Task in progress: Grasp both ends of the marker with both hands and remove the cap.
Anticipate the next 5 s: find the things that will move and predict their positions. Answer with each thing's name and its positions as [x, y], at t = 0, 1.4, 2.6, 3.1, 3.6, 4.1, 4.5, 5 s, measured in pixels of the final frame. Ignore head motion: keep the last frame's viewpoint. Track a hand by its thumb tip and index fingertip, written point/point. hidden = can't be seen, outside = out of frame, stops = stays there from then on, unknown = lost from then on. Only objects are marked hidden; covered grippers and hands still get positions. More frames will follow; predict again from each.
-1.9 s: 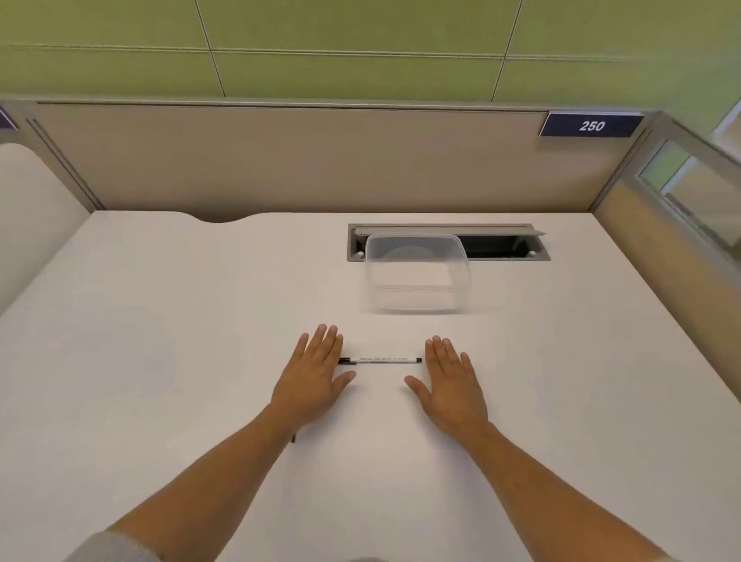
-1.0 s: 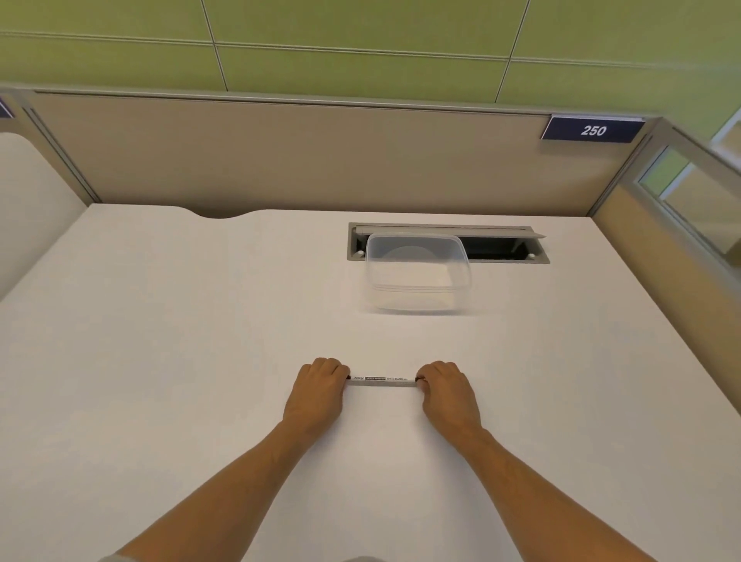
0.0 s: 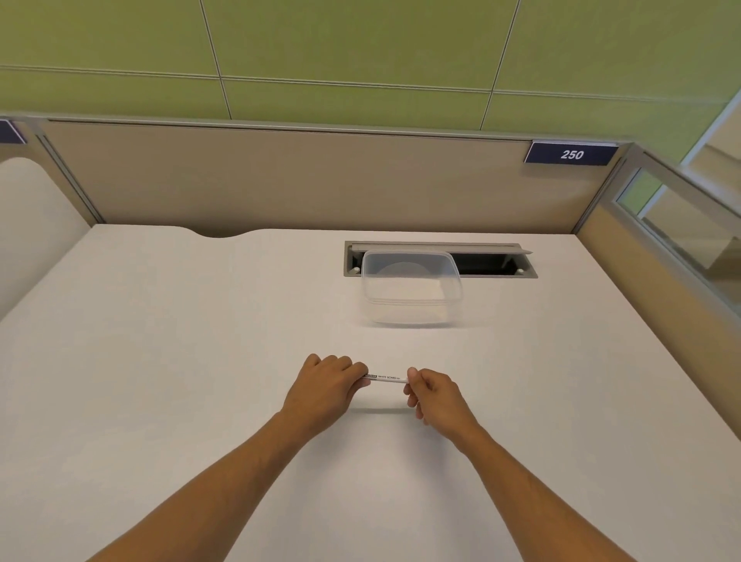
left hand: [365, 379]/[357, 381] [365, 368]/[348, 375] stops
right hand: [411, 369]/[408, 395] [408, 368]/[400, 380] [406, 356]/[396, 370] [404, 363]/[402, 376] [409, 352]/[398, 373] [405, 365]/[400, 375] [405, 358]/[397, 372] [404, 366]/[399, 374]

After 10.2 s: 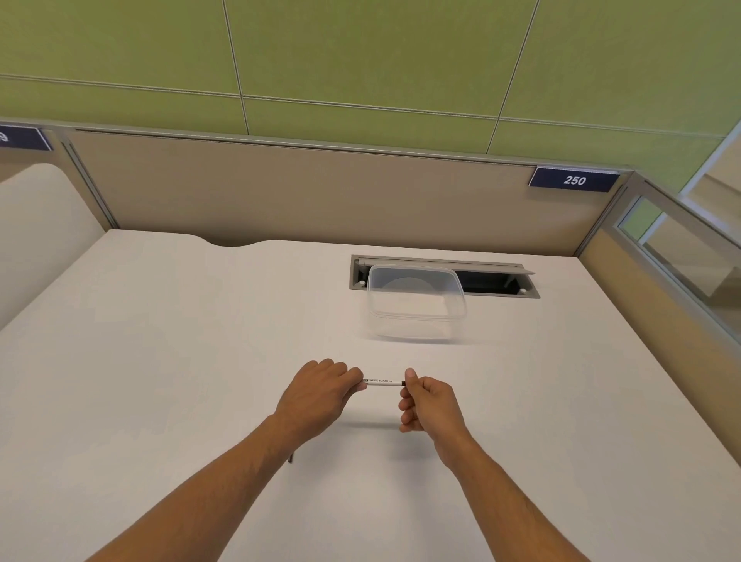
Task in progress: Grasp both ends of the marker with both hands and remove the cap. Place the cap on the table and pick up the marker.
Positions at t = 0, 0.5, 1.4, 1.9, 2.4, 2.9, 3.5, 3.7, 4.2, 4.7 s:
white marker with black cap: [374, 382] [373, 384] [374, 383] [374, 381] [373, 381] [371, 385] [366, 382] [366, 382] [361, 385] [359, 386]
short black end cap: hidden hidden hidden hidden hidden hidden hidden [399, 385] [422, 395] [422, 413]
left hand: [363, 379]/[349, 385] [363, 380]/[348, 388] [364, 381]/[348, 388] [363, 379]/[351, 388] [363, 377]/[347, 384] [363, 381]/[348, 386] [357, 378]/[343, 383] [356, 379]/[341, 383] [352, 383]/[337, 389] [349, 384]/[334, 391]
right hand: [408, 369]/[400, 397] [407, 387]/[399, 389] [410, 388]/[401, 386] [410, 384]/[399, 375] [409, 367]/[397, 394] [404, 385]/[397, 394] [405, 389]/[390, 383] [408, 389]/[396, 383] [428, 402]/[426, 392] [417, 426]/[423, 422]

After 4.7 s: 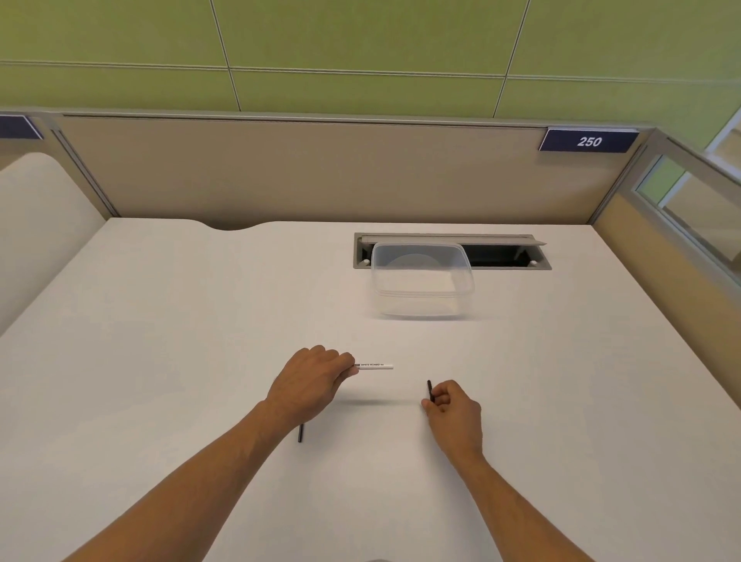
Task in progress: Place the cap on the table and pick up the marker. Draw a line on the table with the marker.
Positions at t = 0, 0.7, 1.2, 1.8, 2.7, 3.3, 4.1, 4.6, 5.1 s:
white marker with black cap: [365, 366] [364, 367] [377, 372] [374, 362] [412, 328] [422, 350] [415, 367] [410, 366] [408, 365]
left hand: [354, 365]/[340, 372] [355, 366]/[340, 372] [367, 369]/[361, 369] [373, 367]/[379, 342] [350, 355]/[375, 351] [365, 384]/[371, 365] [379, 408]/[365, 375] stops
right hand: [425, 403]/[431, 400] [433, 413]/[432, 399] [394, 359]/[388, 370] [380, 375]/[368, 374] [388, 344]/[396, 341] [402, 364]/[410, 363] [403, 381]/[404, 376] stops

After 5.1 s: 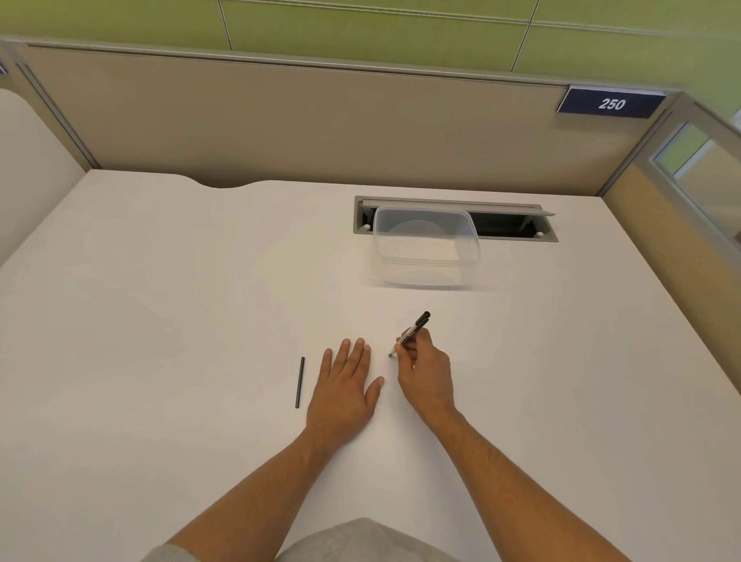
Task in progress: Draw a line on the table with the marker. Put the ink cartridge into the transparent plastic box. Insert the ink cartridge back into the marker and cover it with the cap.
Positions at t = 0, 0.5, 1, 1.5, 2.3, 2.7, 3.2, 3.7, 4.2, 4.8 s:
white marker with black cap: [410, 334] [430, 339] [439, 340] [456, 327] [465, 304] [462, 299] [458, 303] [452, 315] [446, 341] [436, 357]
thin dark ink cartridge: hidden [389, 363] [386, 362] [362, 347] [401, 230] [396, 235] [389, 240] [383, 245] stops
thin dark ink cartridge: [300, 382] [300, 382] [300, 382] [300, 382] [300, 382] hidden hidden hidden hidden [309, 363]
left hand: [379, 376]/[365, 343] [387, 372]/[382, 361] [386, 361]/[384, 360] [347, 361]/[346, 361] [399, 242]/[393, 236] [398, 238]/[399, 230] [404, 239]/[404, 232] [359, 259]/[352, 264] [308, 352]/[292, 354] [299, 372]/[302, 382]
right hand: [403, 346]/[402, 342] [411, 347]/[419, 351] [414, 346]/[423, 350] [430, 330]/[437, 333] [443, 308]/[446, 311] [440, 304]/[445, 305] [436, 310]/[442, 312] [429, 322]/[435, 323] [422, 348]/[428, 349] [411, 365]/[417, 365]

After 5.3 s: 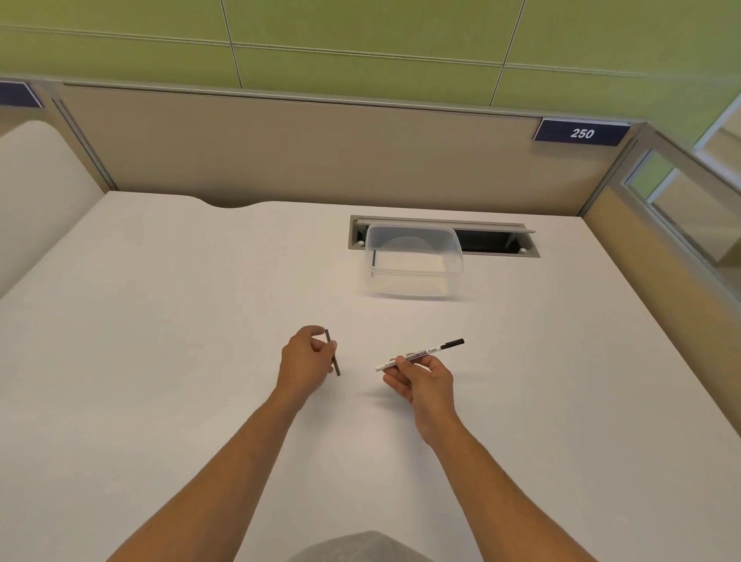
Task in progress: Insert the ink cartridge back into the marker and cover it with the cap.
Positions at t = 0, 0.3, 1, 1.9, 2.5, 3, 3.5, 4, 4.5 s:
white marker with black cap: [421, 355] [418, 348] [417, 342] [416, 343] [407, 341] [394, 340] [362, 323] [339, 313] [341, 336]
short black end cap: hidden hidden hidden hidden hidden hidden hidden [406, 365] [389, 328]
thin dark ink cartridge: [332, 352] [351, 343] [354, 334] [359, 338] hidden hidden hidden hidden hidden
left hand: [330, 343]/[325, 335] [343, 337]/[336, 336] [345, 335]/[338, 333] [358, 339]/[350, 339] [368, 341]/[376, 332] [372, 341]/[376, 333] [350, 314]/[351, 310] [348, 310]/[352, 302] [361, 331]/[367, 323]
right hand: [397, 359]/[402, 360] [395, 350]/[399, 351] [396, 341]/[400, 342] [394, 341]/[397, 341] [388, 339]/[388, 339] [380, 337]/[371, 338] [404, 358]/[403, 359] [414, 374]/[414, 374] [398, 338]/[398, 331]

